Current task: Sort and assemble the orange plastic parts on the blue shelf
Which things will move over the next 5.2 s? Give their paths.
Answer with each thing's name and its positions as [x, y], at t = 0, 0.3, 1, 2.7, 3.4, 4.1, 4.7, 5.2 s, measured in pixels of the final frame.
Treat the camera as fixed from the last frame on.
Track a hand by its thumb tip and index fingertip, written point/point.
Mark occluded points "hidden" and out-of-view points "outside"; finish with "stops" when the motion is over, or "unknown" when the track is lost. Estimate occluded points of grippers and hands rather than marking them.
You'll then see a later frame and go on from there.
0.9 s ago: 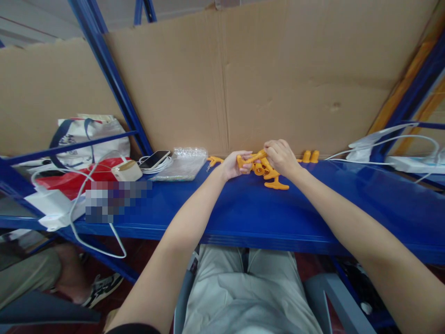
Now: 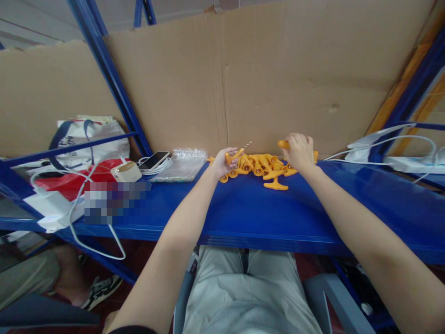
orange T-handle corkscrew: [232, 158] [220, 155] [212, 152] [216, 160] stops
orange corkscrew sleeve: [284, 145] [307, 159] stops
orange T-handle corkscrew: hidden hidden hidden hidden hidden [287, 163] [270, 136] [246, 156]
orange corkscrew sleeve: hidden hidden hidden hidden hidden [295, 163] [286, 138] [258, 151]
left hand: [239, 148]/[240, 152] [223, 145]/[221, 149] [215, 154]/[214, 154] [219, 171]/[219, 162] [220, 173]/[221, 163] [216, 165]/[219, 159] [237, 157]/[244, 142] [245, 158]/[248, 155]
right hand: [283, 148]/[281, 144] [306, 162]/[309, 160] [307, 168]/[304, 167] unknown

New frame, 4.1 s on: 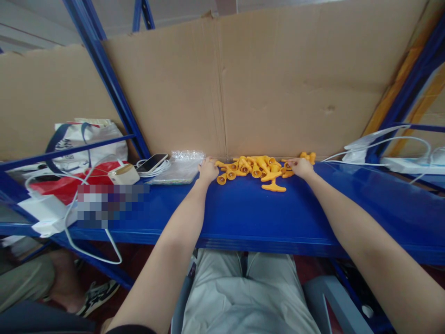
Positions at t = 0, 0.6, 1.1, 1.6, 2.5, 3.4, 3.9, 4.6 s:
orange T-handle corkscrew: [285, 164] [268, 138] [244, 158] [243, 159] [243, 162] stops
orange corkscrew sleeve: [293, 164] [283, 140] [256, 152] [255, 155] [254, 162] stops
left hand: [214, 167]/[218, 161] [235, 158]/[242, 144] [243, 160]/[246, 157] [242, 161]/[244, 163] [247, 167]/[247, 172] [246, 166]/[245, 169] [244, 162]/[242, 168] [245, 165]/[241, 169]
right hand: [290, 163]/[286, 161] [285, 136]/[283, 136] [257, 152]/[260, 151] [262, 144]/[261, 152] [253, 160]/[259, 160] [253, 168]/[251, 166] [255, 160]/[251, 162] [253, 166]/[249, 162]

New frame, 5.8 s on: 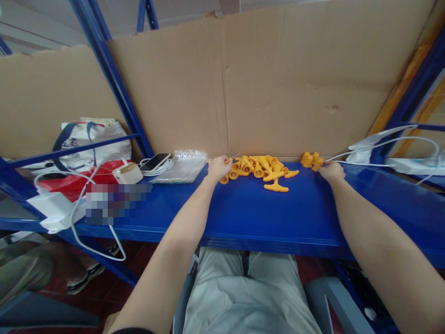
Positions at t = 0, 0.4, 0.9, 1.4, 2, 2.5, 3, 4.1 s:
orange corkscrew sleeve: [307, 161] [307, 161] [307, 161] [303, 160] [299, 160] stops
orange T-handle corkscrew: [227, 161] [226, 161] [227, 162] [227, 162] [226, 162] [226, 162] [227, 162] [218, 159]
orange corkscrew sleeve: [318, 163] [315, 161] [318, 161] [313, 159] [308, 159] [306, 160] hidden [301, 161]
left hand: [230, 160]/[228, 164] [230, 160]/[228, 164] [230, 161]/[228, 165] [230, 161]/[228, 166] [230, 161]/[228, 164] [231, 161]/[229, 166] [230, 161]/[228, 166] [219, 166]/[222, 162]
right hand: [315, 169]/[317, 166] [308, 168]/[309, 168] [309, 169]/[310, 165] [301, 164]/[306, 165] [302, 162]/[303, 163] [299, 164]/[298, 162] unknown

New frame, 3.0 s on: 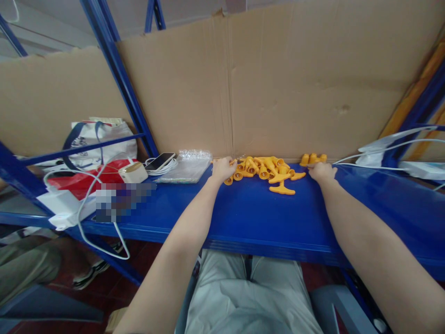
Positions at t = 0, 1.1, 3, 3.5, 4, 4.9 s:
orange T-handle corkscrew: [232, 162] [222, 160] [219, 163] stops
orange T-handle corkscrew: hidden hidden [233, 164] [244, 160] [253, 165] [249, 160]
orange corkscrew sleeve: hidden hidden [244, 162] [256, 158] [262, 165] [271, 149]
left hand: [235, 161]/[233, 166] [223, 167]/[226, 163] [228, 167]/[233, 164] [244, 162]/[247, 162] [251, 168]/[252, 170] [255, 159]/[253, 163]

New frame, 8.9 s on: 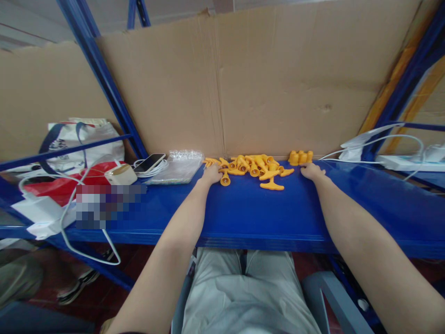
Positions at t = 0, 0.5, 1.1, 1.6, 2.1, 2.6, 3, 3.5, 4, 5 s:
orange T-handle corkscrew: [225, 171] [226, 170] [227, 168] [229, 160] [241, 153] [243, 155] [242, 159] [221, 157] stops
orange corkscrew sleeve: [225, 180] [229, 180] [241, 173] [241, 162] [249, 153] [252, 153] [257, 151] [310, 160] stops
left hand: [219, 173]/[223, 169] [222, 175]/[229, 171] [225, 173]/[229, 172] [229, 160]/[235, 160] [235, 156]/[245, 152] [240, 156]/[247, 152] [244, 161]/[248, 156] [219, 161]/[223, 156] [219, 163]/[225, 159] [217, 161]/[221, 160]
right hand: [301, 169]/[297, 165] [301, 169]/[297, 165] [303, 166]/[299, 163] [277, 145]/[272, 144] [248, 156]/[245, 152] [256, 152]/[248, 152] [263, 150]/[253, 150] [306, 160]/[309, 158] [309, 165]/[308, 163] unknown

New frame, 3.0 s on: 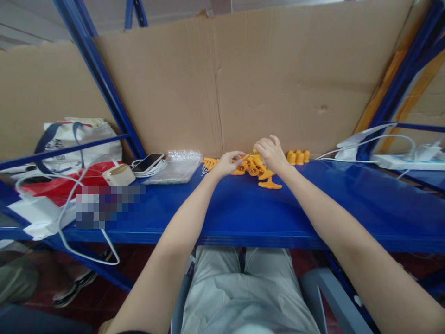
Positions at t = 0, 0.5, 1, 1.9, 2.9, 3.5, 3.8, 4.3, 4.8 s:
orange T-handle corkscrew: [240, 159] [220, 156] [221, 159] [218, 157] [215, 161] stops
orange corkscrew sleeve: [255, 151] [307, 160] stops
left hand: [242, 161]/[246, 156] [217, 161]/[222, 156] [218, 163]/[224, 159] [216, 161]/[220, 160] [219, 168]/[224, 167] [221, 172]/[220, 166] [223, 172]/[222, 167] [223, 167]/[227, 167] [226, 170]/[232, 167]
right hand: [261, 150]/[251, 150] [303, 159]/[306, 158] [306, 164]/[305, 163] unknown

